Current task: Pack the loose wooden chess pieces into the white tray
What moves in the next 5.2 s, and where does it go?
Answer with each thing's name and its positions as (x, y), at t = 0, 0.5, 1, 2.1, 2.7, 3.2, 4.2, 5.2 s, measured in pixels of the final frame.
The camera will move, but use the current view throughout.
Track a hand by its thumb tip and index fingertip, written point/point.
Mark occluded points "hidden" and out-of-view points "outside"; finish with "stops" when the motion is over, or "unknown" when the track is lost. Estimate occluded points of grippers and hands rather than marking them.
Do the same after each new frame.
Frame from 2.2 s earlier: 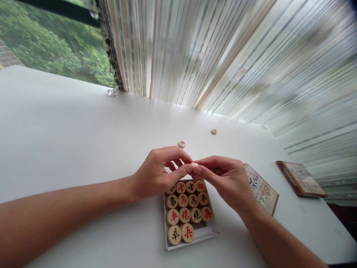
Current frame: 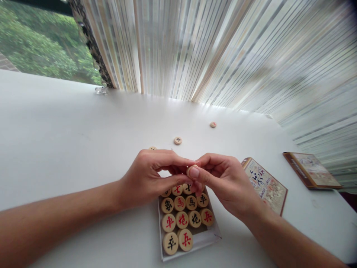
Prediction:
round wooden chess piece with black 卒 character: (191, 172) (193, 173) (191, 169) (190, 161) (190, 164) (193, 175) stops
left hand: (193, 179)/(202, 171) (192, 179)/(202, 169) (189, 176)/(199, 163) (188, 168)/(191, 157) (190, 174)/(194, 160) (191, 180)/(198, 172) stops
right hand: (186, 179)/(191, 174) (185, 188)/(192, 174) (190, 177)/(185, 165) (191, 170)/(189, 157) (189, 167)/(185, 169) (181, 186)/(188, 181) (183, 189)/(189, 182) (184, 190)/(192, 182)

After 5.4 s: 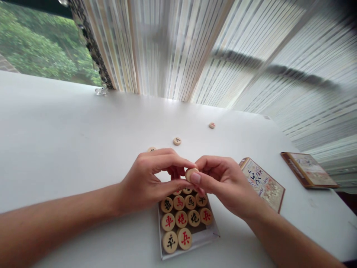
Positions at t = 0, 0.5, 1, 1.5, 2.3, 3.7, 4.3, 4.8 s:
round wooden chess piece with black 卒 character: (192, 175) (192, 176) (203, 202) (204, 234) (199, 237) stops
left hand: (193, 184)/(197, 172) (188, 177)/(190, 179) (188, 192)/(197, 195) (178, 178)/(194, 185) stops
right hand: (184, 186)/(190, 181) (192, 184)/(184, 172) (205, 212)/(202, 203) (208, 243)/(204, 234) (209, 241)/(198, 240) (202, 232)/(199, 239) (197, 234)/(198, 237) (196, 229)/(202, 240)

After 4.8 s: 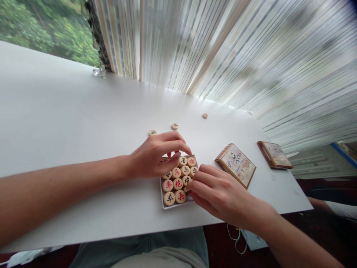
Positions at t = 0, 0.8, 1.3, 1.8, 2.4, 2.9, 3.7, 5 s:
right hand: (190, 189)/(193, 197) (191, 190)/(191, 195) (190, 191)/(190, 198) (191, 184)/(187, 184) (192, 179)/(184, 176) (193, 175)/(184, 172) (200, 197)/(194, 199) (201, 191)/(192, 187)

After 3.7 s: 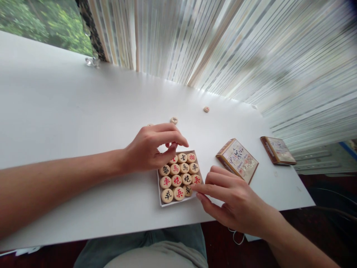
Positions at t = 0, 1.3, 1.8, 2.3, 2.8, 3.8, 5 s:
left hand: (174, 145)/(186, 150) (174, 145)/(186, 150) (169, 126)/(177, 126) (169, 128)/(177, 128) stops
right hand: (199, 194)/(193, 196) (201, 188)/(191, 184) (202, 180)/(198, 185) (207, 202)/(193, 198) (208, 206)/(200, 210) (205, 203)/(187, 201) (207, 205)/(190, 209)

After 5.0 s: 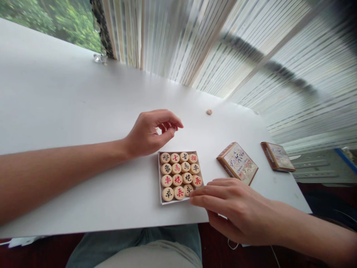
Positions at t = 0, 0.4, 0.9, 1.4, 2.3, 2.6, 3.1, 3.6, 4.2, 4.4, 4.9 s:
left hand: (174, 130)/(181, 130) (174, 130)/(182, 131) (174, 131)/(182, 131) (174, 131)/(182, 132) (174, 131)/(182, 132) (174, 130)/(182, 131) (173, 129)/(182, 130) (173, 129)/(181, 130) (158, 96)/(163, 95) (156, 104)/(160, 105) (163, 117)/(163, 118)
right hand: (207, 205)/(190, 208) (213, 204)/(196, 206) (212, 206)/(195, 208) (209, 207)/(191, 204) (211, 207)/(194, 205) (214, 198)/(197, 197) (215, 203)/(203, 206) (214, 203)/(200, 205) (208, 127)/(200, 132) (193, 110)/(190, 113) (181, 116)/(181, 117)

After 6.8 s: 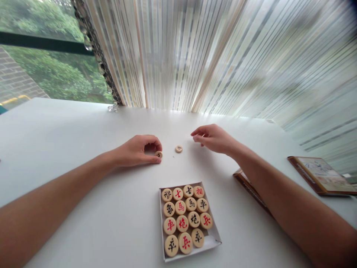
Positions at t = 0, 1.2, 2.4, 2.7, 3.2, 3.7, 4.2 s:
round wooden chess piece with black 卒 character: (159, 155) (172, 150) (173, 147) (174, 149) stops
left hand: (162, 161)/(160, 154) (175, 150)/(170, 158) (176, 155)/(176, 141) (176, 154)/(178, 144) (177, 158)/(180, 147) (176, 154)/(180, 146) (173, 151)/(178, 145)
right hand: (195, 138)/(191, 138) (170, 152)/(171, 156) (171, 150)/(167, 149) (170, 157)/(170, 151) (169, 151)/(172, 157) (170, 156)/(173, 155) (169, 155)/(169, 154)

